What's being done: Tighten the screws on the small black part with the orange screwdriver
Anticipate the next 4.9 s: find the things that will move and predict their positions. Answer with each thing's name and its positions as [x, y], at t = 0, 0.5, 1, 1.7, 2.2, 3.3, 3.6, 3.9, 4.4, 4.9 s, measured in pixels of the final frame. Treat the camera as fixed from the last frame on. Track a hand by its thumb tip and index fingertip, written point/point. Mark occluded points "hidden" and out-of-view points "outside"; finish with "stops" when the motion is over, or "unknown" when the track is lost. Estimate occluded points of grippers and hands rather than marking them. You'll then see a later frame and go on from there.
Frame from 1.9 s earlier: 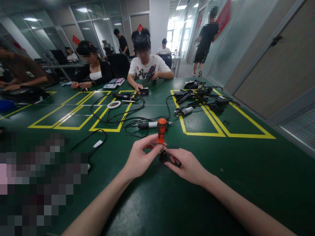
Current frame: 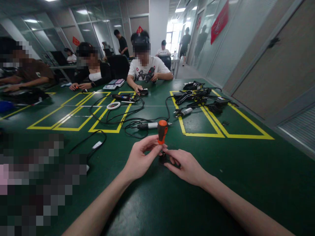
left hand: [164, 146]/[162, 140] [164, 148]/[161, 141] [164, 148]/[161, 140] [165, 148]/[164, 140] [164, 148]/[164, 137] [164, 145]/[161, 138] [163, 144]/[157, 137] [163, 145]/[160, 138] [163, 145]/[159, 139] [161, 145]/[156, 136]

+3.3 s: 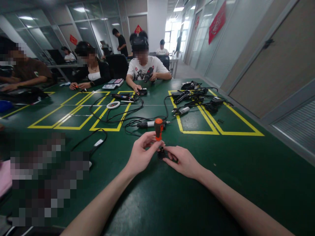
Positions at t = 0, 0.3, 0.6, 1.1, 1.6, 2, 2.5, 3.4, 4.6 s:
orange and black screwdriver: [158, 135] [157, 133] [160, 133] [159, 134] [156, 133] [155, 132] stops
left hand: [163, 141]/[160, 135] [162, 141]/[156, 134] [162, 141]/[159, 135] [162, 142]/[158, 136] [160, 141]/[155, 134] [160, 139]/[156, 133] stops
right hand: [165, 159]/[161, 154] [165, 159]/[162, 155] [165, 159]/[160, 152] [165, 159]/[160, 153] [165, 159]/[160, 153] [164, 158]/[161, 152] [163, 156]/[160, 151] [164, 154]/[158, 148] [163, 154]/[158, 146]

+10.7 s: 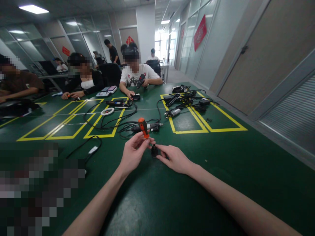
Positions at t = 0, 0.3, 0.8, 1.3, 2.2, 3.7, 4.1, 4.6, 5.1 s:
left hand: [152, 139]/[150, 134] [152, 140]/[146, 135] [152, 140]/[145, 136] [151, 139]/[148, 134] [151, 139]/[149, 132] [152, 140]/[147, 133] [154, 140]/[147, 133] [151, 138]/[148, 129] [153, 139]/[147, 127]

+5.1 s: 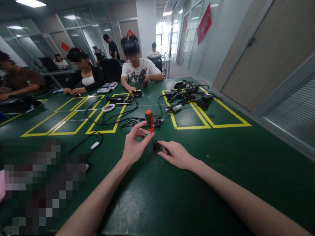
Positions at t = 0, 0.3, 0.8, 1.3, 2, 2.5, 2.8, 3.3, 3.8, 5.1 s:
orange and black screwdriver: [151, 126] [152, 127] [148, 126] [150, 124] [151, 126] [148, 127] [138, 121] [144, 147] [146, 150] [147, 151]
small black part: [158, 147] [159, 147] [159, 147] [159, 148] [159, 148] [160, 148] [160, 148] [164, 143] [167, 141] [167, 139]
left hand: [154, 134]/[148, 123] [155, 135]/[150, 121] [155, 135]/[147, 113] [156, 133]/[147, 106] [154, 128]/[153, 110] [156, 129]/[153, 115] [142, 116]/[139, 110] [154, 141]/[157, 137] [157, 141]/[156, 141] [158, 148]/[160, 144]
right hand: [159, 153]/[155, 147] [159, 153]/[155, 147] [159, 153]/[155, 146] [159, 153]/[155, 146] [159, 153]/[155, 145] [159, 152]/[156, 146] [158, 153]/[155, 147] [161, 146]/[159, 142] [167, 136]/[163, 136] [166, 136]/[168, 136]

